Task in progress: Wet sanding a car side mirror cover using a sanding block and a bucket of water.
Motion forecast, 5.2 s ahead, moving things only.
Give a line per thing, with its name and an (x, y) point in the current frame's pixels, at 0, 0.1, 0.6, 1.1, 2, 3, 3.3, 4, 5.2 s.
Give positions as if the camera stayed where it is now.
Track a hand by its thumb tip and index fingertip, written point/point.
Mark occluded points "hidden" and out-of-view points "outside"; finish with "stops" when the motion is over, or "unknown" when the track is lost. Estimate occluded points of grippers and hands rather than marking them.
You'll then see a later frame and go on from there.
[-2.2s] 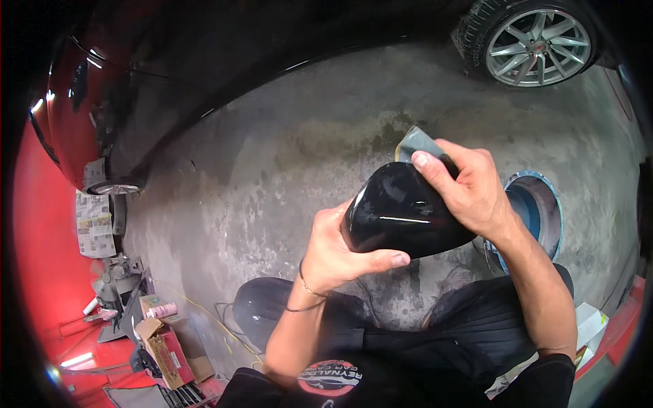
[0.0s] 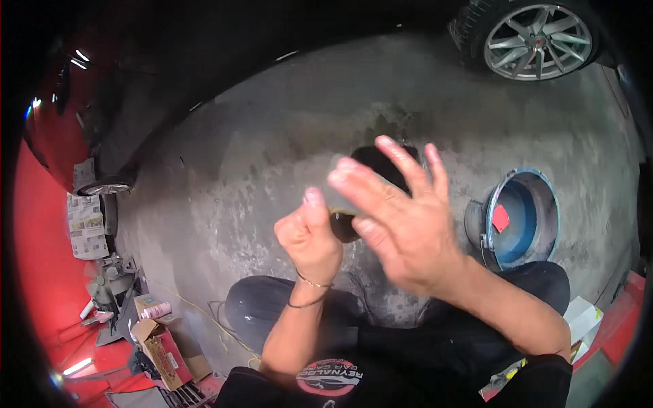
black side mirror cover: (380, 168) (364, 205) (369, 166) (343, 163) (345, 201) (381, 166) (358, 202) (348, 204) (341, 160)
grey sandpaper pad: (342, 212) (369, 160) (336, 207) (337, 207) (345, 165) (325, 188) (350, 152) (348, 172) (322, 196)
left hand: (310, 193)/(331, 230) (307, 194)/(325, 233) (299, 179)/(327, 213) (251, 192)/(284, 180) (294, 192)/(313, 230) (283, 184)/(323, 198) (291, 188)/(321, 216) (294, 182)/(311, 225) (260, 178)/(283, 171)
right hand: (378, 207)/(356, 167) (383, 203)/(363, 164) (353, 231)/(327, 188) (362, 222)/(333, 185) (374, 193)/(354, 157) (361, 214)/(331, 185) (371, 198)/(347, 165) (378, 201)/(357, 164) (355, 220)/(337, 179)

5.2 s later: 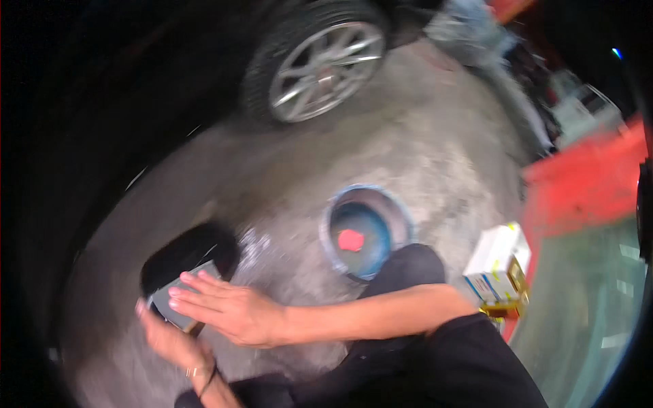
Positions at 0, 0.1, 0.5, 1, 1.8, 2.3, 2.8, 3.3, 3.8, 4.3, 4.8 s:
black side mirror cover: (191, 260) (205, 250) (203, 249) (194, 253) (197, 261) (230, 252) (243, 240) (207, 246) (245, 229) (252, 208) (270, 211)
grey sandpaper pad: (184, 296) (194, 295) (177, 291) (185, 298) (242, 161) (245, 157) (304, 138) (383, 228) (367, 214) (301, 196) (281, 136)
left hand: (141, 298)/(155, 286) (150, 291)/(167, 281) (158, 291)/(188, 289) (147, 298)/(160, 284) (135, 305)/(146, 287) (175, 308)/(194, 269) (245, 290)/(239, 275) (223, 268)/(224, 265) (253, 264)/(249, 257) (247, 248)/(243, 225) outside
right hand: (216, 303)/(186, 279) (221, 317)/(186, 301) (212, 304)/(173, 289) (215, 298)/(181, 281) (248, 188)/(238, 177) (267, 152)/(252, 163) (307, 125)/(304, 114) (369, 217)/(369, 211) (361, 209)/(365, 214) (277, 116)/(255, 141) (261, 135)/(258, 150)

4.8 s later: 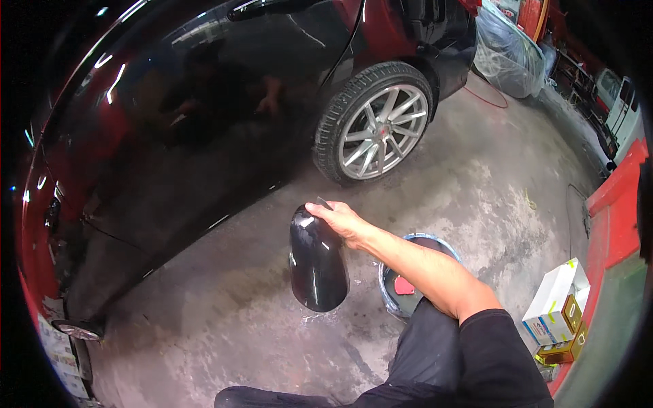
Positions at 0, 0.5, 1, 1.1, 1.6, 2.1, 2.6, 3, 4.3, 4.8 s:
black side mirror cover: (317, 259) (330, 261) (335, 264) (333, 256) (330, 261) (317, 259) (323, 262) (330, 268) (333, 256) (308, 253)
grey sandpaper pad: (324, 203) (334, 208) (334, 211) (334, 203) (329, 212) (312, 209) (309, 206) hidden hidden hidden
left hand: outside outside outside outside outside outside outside outside outside (276, 406)/(295, 370)
right hand: (308, 203)/(309, 213) (317, 211)/(318, 218) (321, 215)/(325, 219) (319, 212)/(323, 217) (314, 218)/(318, 222) (299, 214)/(303, 218) (298, 218)/(305, 220) (302, 223)/(308, 222) (310, 205)/(317, 212) (298, 189)/(293, 198)

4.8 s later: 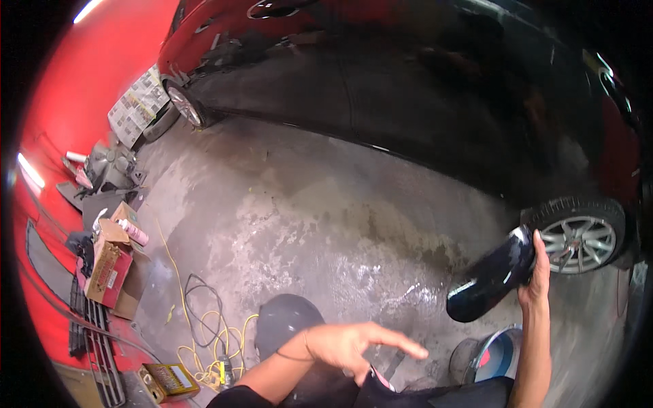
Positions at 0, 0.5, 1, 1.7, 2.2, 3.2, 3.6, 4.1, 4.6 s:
black side mirror cover: (492, 276) (496, 288) (492, 288) (471, 299) (457, 301) (459, 308) (431, 289) (428, 307) (424, 307)
grey sandpaper pad: hidden hidden (527, 292) (515, 279) (472, 275) (493, 279) (467, 285) (434, 298) (433, 299)
left hand: (379, 378)/(413, 357) (342, 399)/(355, 384) (404, 306)/(397, 266) (465, 327)/(465, 308) (456, 326)/(455, 297) (429, 300)/(435, 301) (401, 280)/(415, 280) (412, 275)/(426, 283) (412, 278)/(419, 292)
right hand: (537, 232)/(525, 231) (538, 243)/(526, 248) (539, 244)/(527, 244) (519, 274)/(512, 270) (467, 301)/(462, 278) (500, 278)/(496, 271) (469, 287)/(464, 284) (443, 315)/(434, 295) (443, 318)/(433, 294)

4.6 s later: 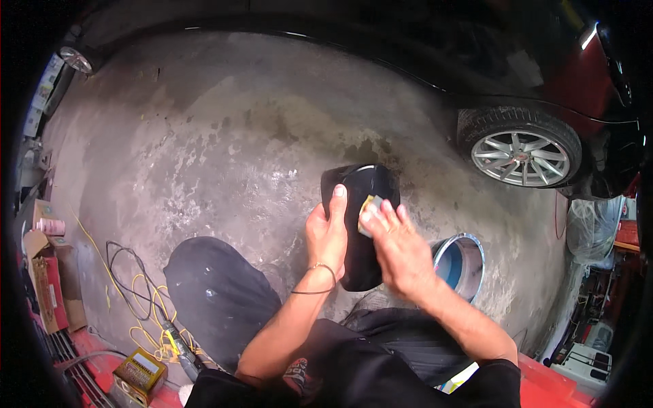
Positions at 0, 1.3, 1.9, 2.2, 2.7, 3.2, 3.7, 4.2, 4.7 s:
black side mirror cover: (358, 224) (372, 237) (368, 224) (368, 224) (363, 232) (367, 217) (413, 239) (421, 244) (371, 198)
grey sandpaper pad: (369, 215) (388, 168) (391, 208) (396, 206) (380, 189) (399, 164) (418, 185) (435, 205) (379, 200)
left hand: (338, 187)/(349, 205) (332, 193)/(355, 198) (319, 185)/(349, 186) (318, 186)/(348, 184) (321, 197)/(346, 194) (309, 190)/(335, 190) (338, 200)/(350, 187) (410, 267)/(403, 259) (382, 223)/(375, 226)
right hand: (385, 239)/(370, 210) (401, 203)/(392, 165) (405, 231)/(394, 192) (410, 229)/(402, 191) (397, 220)/(388, 179) (405, 194)/(400, 166) (441, 220)/(428, 213) (436, 209)/(429, 199) (391, 222)/(380, 196)

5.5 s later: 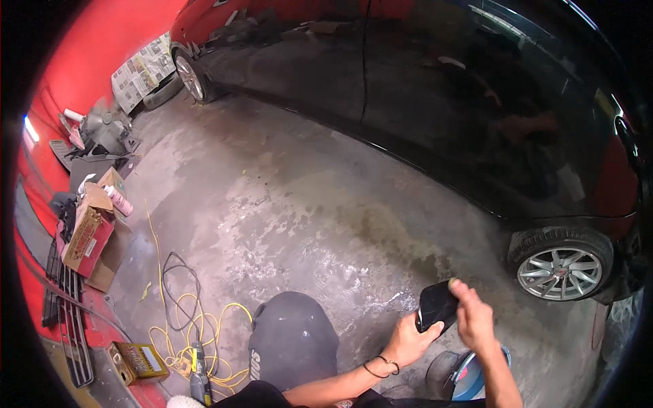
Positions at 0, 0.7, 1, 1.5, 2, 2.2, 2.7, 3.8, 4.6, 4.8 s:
black side mirror cover: (437, 305) (445, 293) (434, 309) (451, 293) (439, 313) (454, 295) (433, 316) (438, 329) (432, 301) (420, 325)
grey sandpaper pad: (453, 285) (425, 303) (436, 293) (432, 302) (438, 297) (431, 303) (455, 306) (463, 301) (421, 329) (425, 314)
left hand: (438, 320)/(434, 318) (437, 328)/(432, 323) (440, 330)/(438, 321) (438, 327)/(436, 323) (438, 333)/(437, 329) (441, 323)/(437, 322) (407, 304)/(431, 311) (414, 297)/(436, 304) (408, 286)/(429, 295) (413, 293)/(428, 298)
right hand: (459, 306)/(451, 287) (448, 318)/(437, 297) (444, 322)/(435, 298) (440, 327)/(436, 300) (442, 327)/(437, 302) (444, 325)/(436, 301) (455, 297)/(454, 296) (457, 301)/(466, 292) (424, 343)/(419, 323) (436, 330)/(434, 311)

